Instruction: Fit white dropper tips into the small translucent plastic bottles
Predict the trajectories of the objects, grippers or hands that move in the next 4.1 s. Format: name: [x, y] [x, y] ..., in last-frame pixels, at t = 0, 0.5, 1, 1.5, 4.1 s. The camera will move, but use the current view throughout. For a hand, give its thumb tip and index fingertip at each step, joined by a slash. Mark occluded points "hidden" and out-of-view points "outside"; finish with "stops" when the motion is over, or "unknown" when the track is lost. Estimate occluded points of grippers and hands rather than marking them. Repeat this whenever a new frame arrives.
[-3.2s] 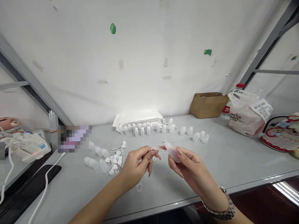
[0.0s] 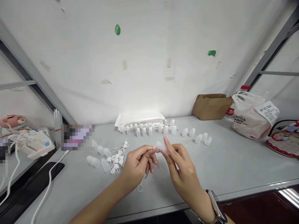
small translucent plastic bottle: [162, 147] [172, 154] hidden hidden [174, 181]
small white round dropper tip: [156, 149] [152, 142] [152, 141] [152, 143] [150, 143]
left hand: [154, 149]/[159, 155] [150, 144]/[156, 146] [151, 143]/[156, 145] [151, 145]/[157, 148] [147, 143]/[153, 145]
right hand: [168, 156]/[167, 137] [178, 154]/[163, 147] unknown

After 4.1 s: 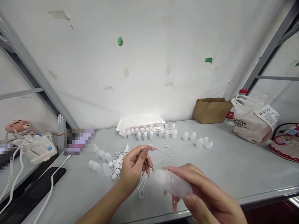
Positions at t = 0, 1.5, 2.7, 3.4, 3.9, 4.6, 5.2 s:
small translucent plastic bottle: [174, 184] [167, 149] hidden [161, 158] [163, 155] stops
small white round dropper tip: [150, 147] [157, 152] [153, 149] [151, 154] [154, 153] stops
left hand: [148, 148]/[154, 149] [153, 154]/[160, 151] [150, 151]/[156, 150] [149, 156]/[159, 155] [151, 156]/[160, 155] [153, 156]/[160, 153] [151, 158]/[158, 157]
right hand: [183, 192]/[171, 170] [173, 156]/[169, 146] unknown

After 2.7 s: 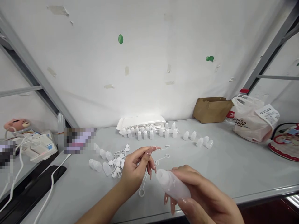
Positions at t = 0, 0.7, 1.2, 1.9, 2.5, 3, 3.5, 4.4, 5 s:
small translucent plastic bottle: hidden [162, 157] [164, 154] [167, 152] [165, 153] [164, 154] [165, 156] [169, 153] [174, 149]
left hand: [151, 150]/[157, 149] [150, 155]/[160, 154] [152, 155]/[161, 154] [154, 155]/[160, 152] [151, 157]/[159, 156] [150, 158]/[157, 154] [150, 159]/[158, 157] [148, 154]/[156, 152] [152, 166]/[160, 166]

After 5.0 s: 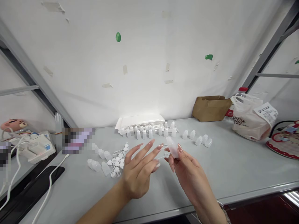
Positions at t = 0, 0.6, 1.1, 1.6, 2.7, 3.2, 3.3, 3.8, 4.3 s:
small translucent plastic bottle: [172, 147] [170, 150] [174, 161] [175, 169] hidden [171, 188] [175, 198] [161, 181] [157, 172]
small white round dropper tip: hidden hidden [135, 139] [136, 138] [139, 138] [141, 140] [141, 139] [144, 145] [141, 145]
left hand: [151, 165]/[159, 166] [156, 176]/[164, 176] [134, 140]/[140, 146] [136, 137]/[140, 141] [138, 138]/[142, 138] [141, 140]/[145, 147] [140, 139]/[145, 145] [143, 144]/[145, 153] [138, 144]/[143, 153]
right hand: [179, 147]/[174, 161] [176, 149]/[174, 165] [183, 154]/[177, 182] [182, 158]/[175, 193] unknown

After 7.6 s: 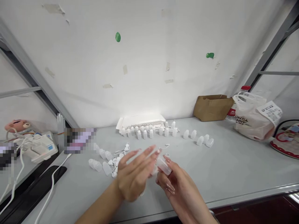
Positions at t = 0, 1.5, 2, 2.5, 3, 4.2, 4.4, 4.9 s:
small translucent plastic bottle: [163, 164] [173, 183] [158, 161] [159, 158] [156, 158] [158, 158] [157, 158] [156, 156]
small white round dropper tip: hidden [137, 148] [148, 148] [147, 151] [148, 151] [152, 151] [152, 149] [151, 148]
left hand: [150, 168]/[156, 167] [134, 149]/[140, 152] [143, 150]/[150, 146] [144, 147]/[153, 145] [147, 146]/[154, 149] [154, 150]/[161, 153] [153, 147]/[160, 150] [150, 144]/[159, 149]
right hand: [166, 157]/[169, 180] [176, 168]/[181, 211] [160, 165]/[160, 159] [160, 166]/[161, 158] [160, 165]/[159, 159] [160, 158]/[161, 169] [161, 154]/[161, 170] [156, 160]/[154, 160]

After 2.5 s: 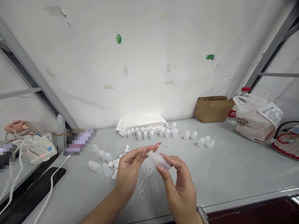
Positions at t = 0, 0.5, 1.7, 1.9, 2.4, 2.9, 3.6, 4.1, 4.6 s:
small white round dropper tip: [148, 152] [149, 153] [153, 152] [153, 151] [151, 150] [150, 151] [150, 149] [154, 151] [153, 150]
left hand: [144, 149]/[154, 147] [148, 147]/[154, 151] [155, 152]/[162, 155] [153, 149]/[161, 152] [150, 146]/[160, 151] [150, 147]/[154, 150] [146, 143]/[158, 148] [154, 148]/[162, 149] [156, 150]/[162, 158]
right hand: [161, 168]/[162, 160] [160, 167]/[160, 161] [161, 160]/[162, 171] [162, 156]/[162, 172] [157, 162]/[154, 162] [159, 158]/[155, 171] [154, 160]/[150, 163] [156, 163]/[153, 162] [156, 160]/[157, 175]

